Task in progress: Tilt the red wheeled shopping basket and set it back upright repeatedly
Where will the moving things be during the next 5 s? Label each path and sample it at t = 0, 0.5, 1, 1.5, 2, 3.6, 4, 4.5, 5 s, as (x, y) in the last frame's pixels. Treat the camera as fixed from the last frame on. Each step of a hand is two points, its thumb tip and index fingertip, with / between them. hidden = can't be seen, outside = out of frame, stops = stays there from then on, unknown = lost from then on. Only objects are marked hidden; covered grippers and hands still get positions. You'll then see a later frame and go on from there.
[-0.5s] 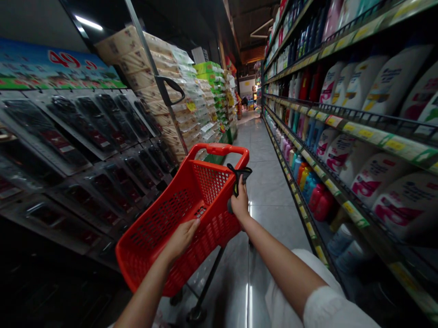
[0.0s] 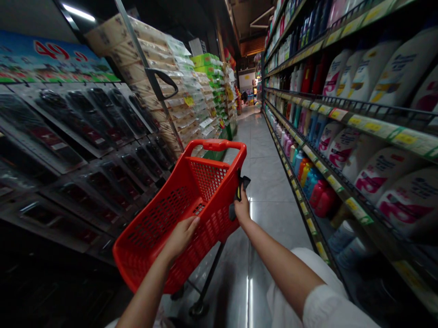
gray and yellow cleaning cloth: (240, 192) (231, 183) (221, 192) (235, 184) (226, 187) (231, 189) (217, 208) (228, 199) (237, 195)
left hand: (201, 218)/(203, 227) (201, 214)/(205, 225) (199, 211)/(205, 224) (197, 210)/(208, 219) (195, 213)/(205, 227) (192, 210)/(206, 222) (192, 209)/(206, 221) (193, 208)/(207, 218) (199, 209)/(203, 223)
right hand: (237, 200)/(243, 181) (228, 203)/(227, 180) (220, 214)/(216, 191) (239, 191)/(245, 172) (225, 206)/(220, 188) (231, 201)/(226, 185) (220, 224)/(209, 208) (230, 211)/(222, 198) (236, 194)/(239, 182)

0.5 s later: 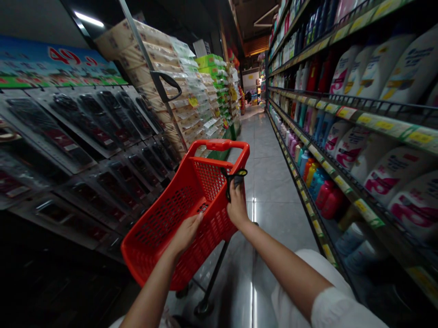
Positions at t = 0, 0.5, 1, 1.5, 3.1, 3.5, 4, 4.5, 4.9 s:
gray and yellow cleaning cloth: (235, 183) (225, 191) (239, 183) (230, 187) (235, 188) (221, 207) (232, 199) (241, 195) (238, 195)
left hand: (205, 214)/(209, 224) (203, 210)/(209, 224) (201, 209)/(212, 219) (199, 212)/(209, 226) (196, 210)/(210, 221) (197, 208)/(210, 220) (197, 207)/(211, 218) (204, 209)/(207, 223) (211, 203)/(218, 205)
right hand: (231, 203)/(231, 180) (224, 214)/(219, 191) (243, 191)/(249, 172) (229, 205)/(223, 187) (235, 200)/(230, 185) (224, 224)/(213, 208) (233, 211)/(226, 198) (240, 194)/(242, 182) (235, 196)/(240, 180)

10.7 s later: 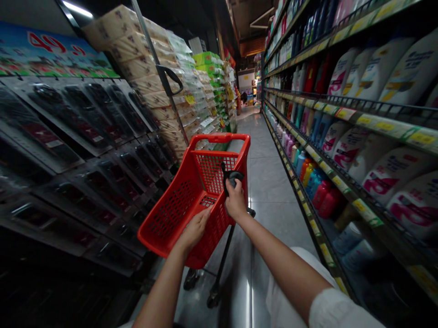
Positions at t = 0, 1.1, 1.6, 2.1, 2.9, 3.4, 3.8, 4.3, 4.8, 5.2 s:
gray and yellow cleaning cloth: (233, 180) (224, 198) (227, 202) (235, 210) (224, 207) (239, 177) (236, 199) (242, 193) (235, 191) (234, 199)
left hand: (213, 210)/(219, 206) (197, 208)/(219, 213) unknown
right hand: (231, 199)/(224, 181) (229, 216)/(218, 198) (225, 223)/(220, 205) (229, 221)/(233, 204) (220, 229)/(214, 206) (236, 190)/(231, 175) (232, 219)/(231, 201) (238, 209)/(242, 192) (228, 206)/(227, 195) (226, 214)/(225, 202)

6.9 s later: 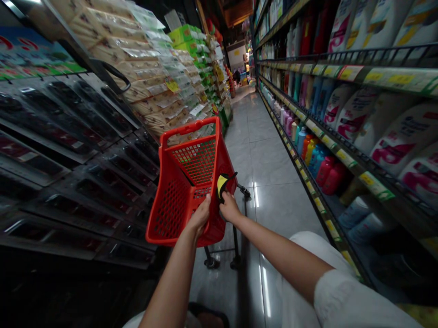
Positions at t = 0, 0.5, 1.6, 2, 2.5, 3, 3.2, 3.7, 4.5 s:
gray and yellow cleaning cloth: (223, 187) (225, 194) (232, 202) (223, 187) (222, 184) (223, 187) (219, 212) (225, 181) (226, 190)
left hand: (211, 193)/(220, 192) (214, 191)/(223, 192) (213, 192)/(225, 194) (212, 191)/(221, 191) (216, 191)/(225, 191) (210, 193)/(223, 191) (206, 194)/(221, 192) (213, 196)/(224, 193) (220, 193)/(226, 191)
right hand: (222, 205)/(216, 198) (221, 215)/(215, 203) (228, 210)/(223, 203) (221, 205)/(216, 200) (225, 201)/(214, 193) (227, 206)/(214, 189) (227, 238)/(212, 218) (225, 198)/(219, 192) (228, 208)/(221, 204)

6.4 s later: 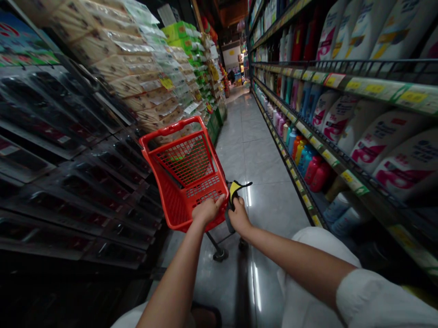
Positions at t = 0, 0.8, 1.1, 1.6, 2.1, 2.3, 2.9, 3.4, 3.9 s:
red wheeled shopping basket: (188, 176) (183, 177) (184, 181) (178, 182) (179, 184) (179, 184) (180, 183) (180, 185) (180, 182)
gray and yellow cleaning cloth: (233, 195) (233, 196) (236, 206) (228, 181) (228, 175) (228, 180) (233, 180) (229, 175) (235, 185)
left hand: (226, 196)/(216, 209) (225, 189)/(217, 204) (224, 191)/(224, 205) (222, 198)/(220, 209) stops
right hand: (231, 211)/(227, 197) (233, 210)/(227, 201) (233, 212)/(227, 206) (233, 202)/(224, 185) (235, 191)/(225, 176) (237, 196)/(225, 182) (231, 190)/(231, 169) (229, 188)/(224, 178) (236, 184)/(232, 175)

